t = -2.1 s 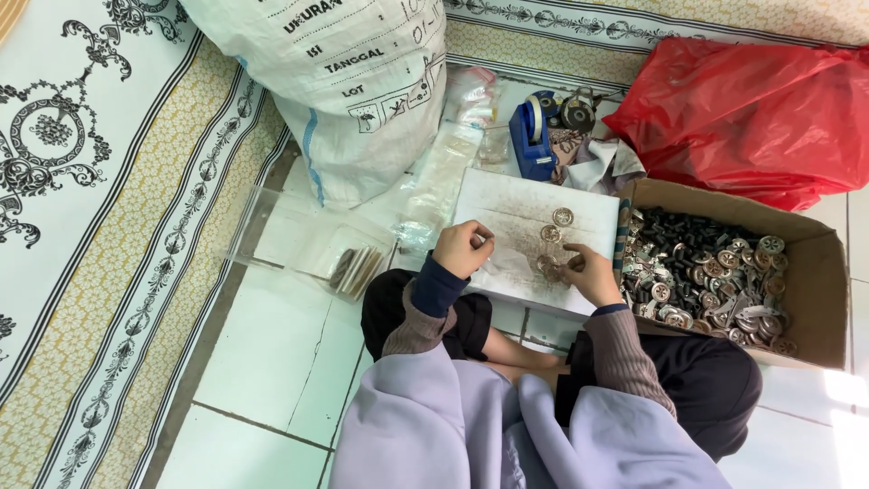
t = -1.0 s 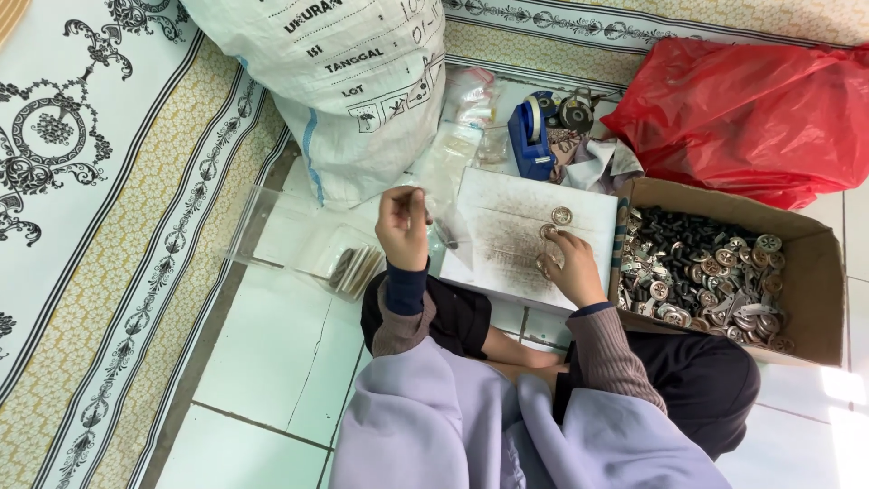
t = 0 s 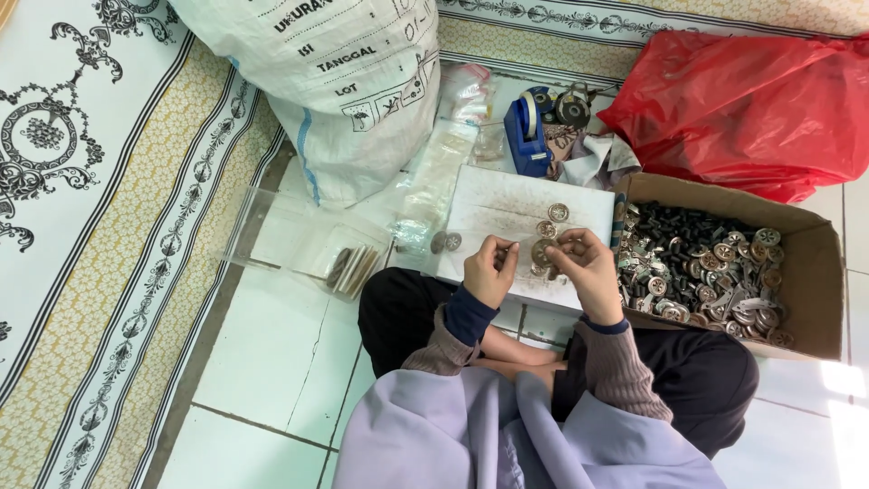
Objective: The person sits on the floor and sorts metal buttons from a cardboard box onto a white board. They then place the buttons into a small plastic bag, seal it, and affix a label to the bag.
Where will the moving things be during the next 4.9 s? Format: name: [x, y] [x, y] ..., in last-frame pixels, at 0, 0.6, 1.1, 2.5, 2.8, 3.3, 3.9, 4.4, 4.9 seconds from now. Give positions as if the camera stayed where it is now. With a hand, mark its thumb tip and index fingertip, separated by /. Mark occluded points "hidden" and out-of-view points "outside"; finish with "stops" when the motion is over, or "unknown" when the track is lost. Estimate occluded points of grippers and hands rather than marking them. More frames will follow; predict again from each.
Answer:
small clear plastic bag: [459, 246] [438, 215] [483, 235] [450, 236] [476, 234] [535, 252] [513, 261] [499, 242] [499, 229]
round metal button: [558, 212] [558, 212] [558, 212] [558, 212] [558, 212] [558, 212] [558, 212] [558, 212] [550, 237]
left hand: [513, 246]/[510, 251] [400, 196]/[398, 203] [480, 221]/[478, 224] [454, 199]/[450, 205] [477, 205]/[475, 210] [524, 236]/[522, 238] [519, 235]/[518, 239] [490, 214]/[491, 218] [497, 209]/[495, 213]
right hand: [549, 251]/[557, 240] [533, 271]/[540, 250] [537, 273]/[539, 266] [539, 246]/[540, 227] [537, 249]/[548, 230] [533, 263]/[547, 239] [564, 229]/[579, 218] [545, 216]/[550, 195] [547, 244]/[549, 226]

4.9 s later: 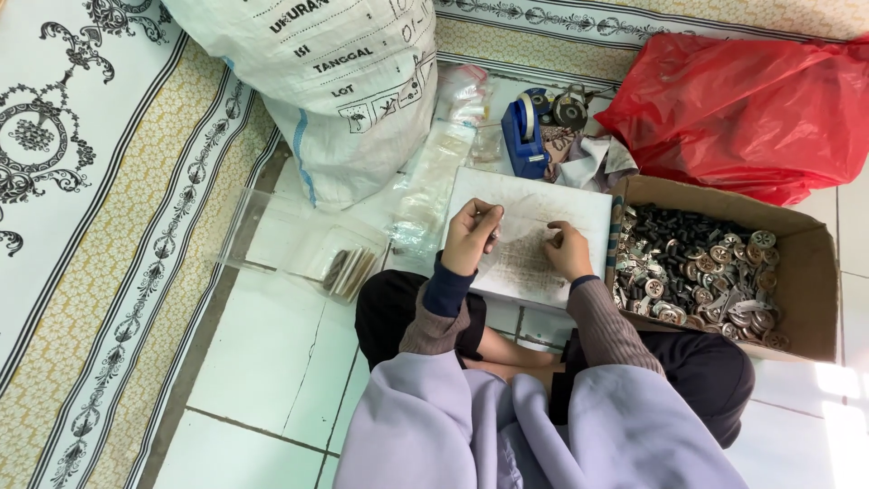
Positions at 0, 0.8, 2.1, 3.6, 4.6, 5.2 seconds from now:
small clear plastic bag: [500, 231] [511, 238] [501, 255] [531, 254] [516, 262] [535, 248]
left hand: [499, 210]/[496, 215] [512, 213]/[510, 219] [516, 260]/[517, 247] [513, 248]/[508, 244] [514, 267]/[504, 253] [516, 268]/[513, 249]
right hand: [546, 245]/[549, 227] [570, 208]/[580, 194] [525, 248]/[524, 246] [533, 268]/[539, 266] [514, 267]/[515, 257] [535, 265]/[538, 252]

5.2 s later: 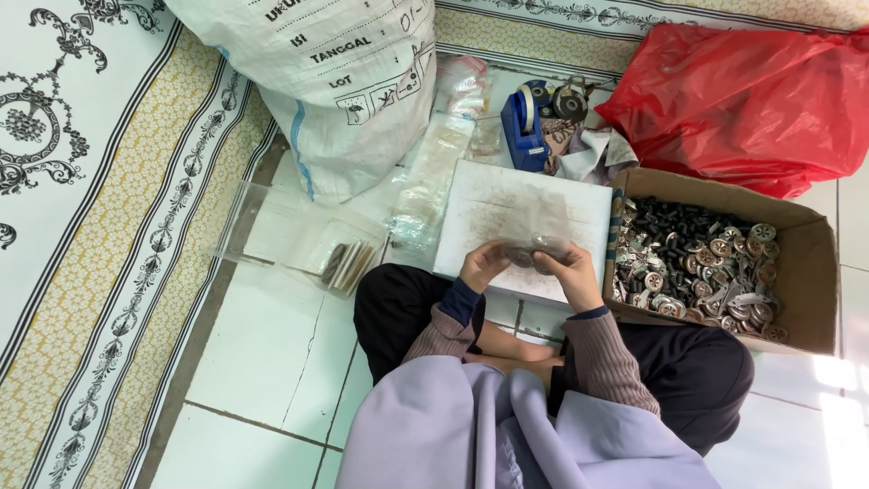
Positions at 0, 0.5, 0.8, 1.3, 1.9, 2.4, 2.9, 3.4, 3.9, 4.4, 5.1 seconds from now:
small clear plastic bag: [532, 239] [532, 240] [538, 228] [535, 242] [544, 257] [540, 270] [541, 286] [543, 286] [542, 288] stops
left hand: [513, 260]/[511, 240] [517, 259]/[510, 246] [525, 261]/[522, 252] [524, 259]/[528, 256] [520, 252]/[522, 249] [520, 262]/[518, 259] [538, 274]/[537, 271] [533, 272]/[533, 266] [520, 296]/[519, 290] [523, 288]/[521, 283] [512, 284]/[506, 283]
right hand: [533, 257]/[535, 244] [556, 252]/[549, 231] [554, 262]/[544, 240] [554, 272]/[542, 258] [566, 268]/[553, 271] [565, 271]/[552, 279] [575, 282]/[564, 282] [580, 279]/[568, 278] [572, 280]/[562, 273] stops

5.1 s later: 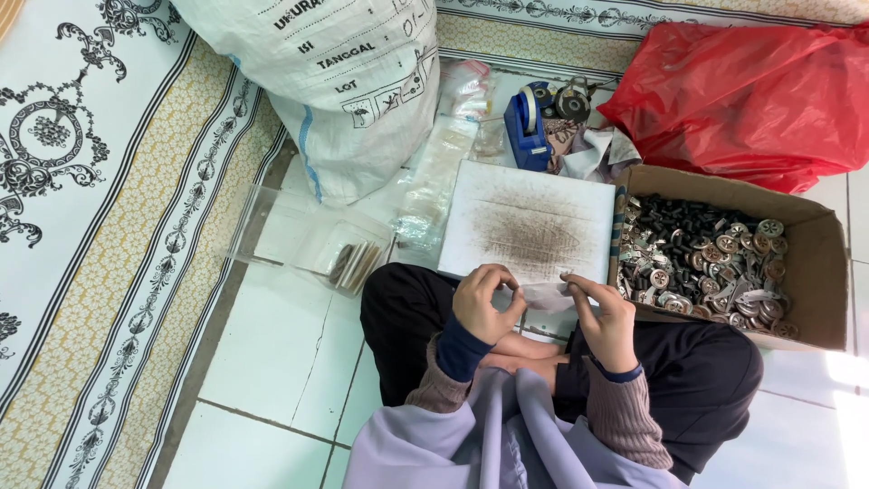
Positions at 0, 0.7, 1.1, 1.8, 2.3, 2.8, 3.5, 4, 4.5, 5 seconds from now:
small clear plastic bag: [542, 295] [532, 308] [543, 272] [521, 234] [526, 232] [520, 238] [523, 237] [530, 238] stops
left hand: [517, 288]/[512, 287] [510, 310]/[504, 271] [527, 270]/[530, 267] [508, 203]/[491, 179] [508, 270]/[509, 245] [511, 277]/[502, 246] [510, 188]/[508, 186] [520, 182]/[521, 179] [510, 197]/[516, 196] [501, 183]/[501, 181]
right hand: [573, 286]/[564, 279] [567, 298]/[560, 290] [575, 253]/[568, 248] [502, 268]/[507, 242] [514, 277]/[515, 252] [512, 241]/[510, 215] [539, 213]/[556, 181] [550, 210]/[571, 178] [555, 212]/[549, 209] [556, 212]/[552, 209]

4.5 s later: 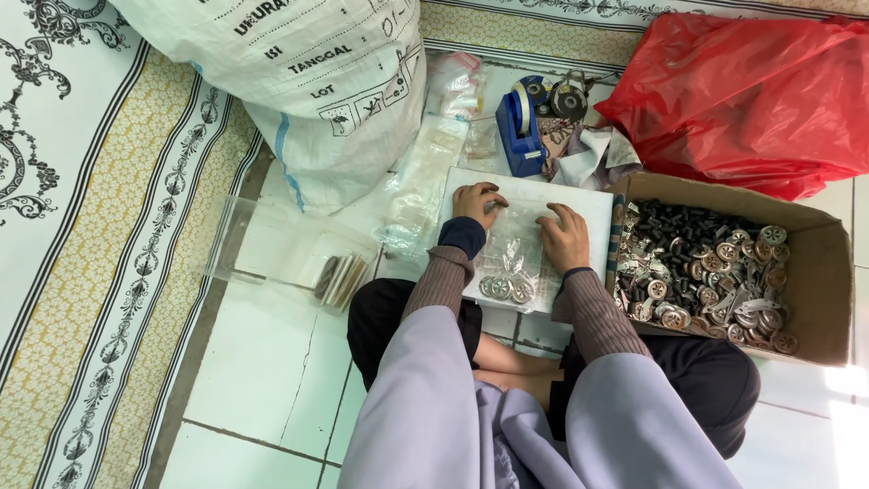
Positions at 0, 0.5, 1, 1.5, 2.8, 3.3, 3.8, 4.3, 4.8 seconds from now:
left hand: [498, 206]/[504, 205] [488, 191]/[488, 189] [509, 208]/[506, 197] [500, 209]/[505, 200] [502, 216]/[505, 211] [502, 220]/[496, 218] [499, 224]/[500, 217] [504, 226]/[497, 218] [497, 238]/[498, 236]
right hand: [545, 223]/[538, 221] [546, 223]/[541, 221] [545, 225]/[542, 222] [541, 223]/[548, 205] [546, 227]/[545, 221] [543, 233]/[542, 228] [545, 236]/[543, 230] [538, 240]/[540, 231] [546, 244]/[540, 242]

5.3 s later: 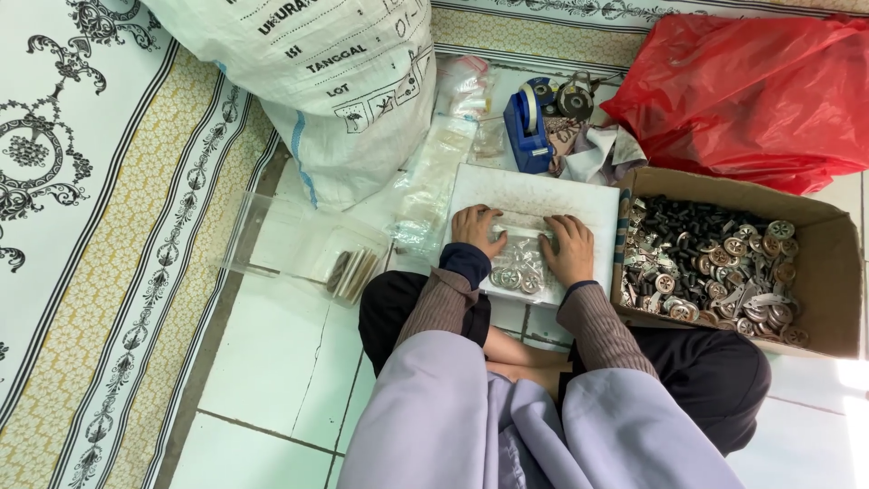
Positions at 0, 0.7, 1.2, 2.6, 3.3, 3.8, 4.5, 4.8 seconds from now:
small clear plastic bag: [519, 262] [516, 269] [515, 271] [512, 272] [512, 270] [499, 260] [496, 260] [476, 228]
left hand: [506, 230]/[499, 218] [496, 245]/[491, 241] [492, 248]/[492, 243] [498, 258]/[492, 257] [500, 256]/[499, 252] [491, 246]/[486, 251] [501, 248]/[500, 240] [473, 213]/[468, 206]
right hand: [542, 237]/[545, 222] [540, 253]/[538, 247] [542, 252]/[542, 247] [538, 266]/[536, 262] [525, 259]/[528, 255] [513, 245]/[512, 240] [510, 249]/[513, 241] [551, 192]/[552, 185]

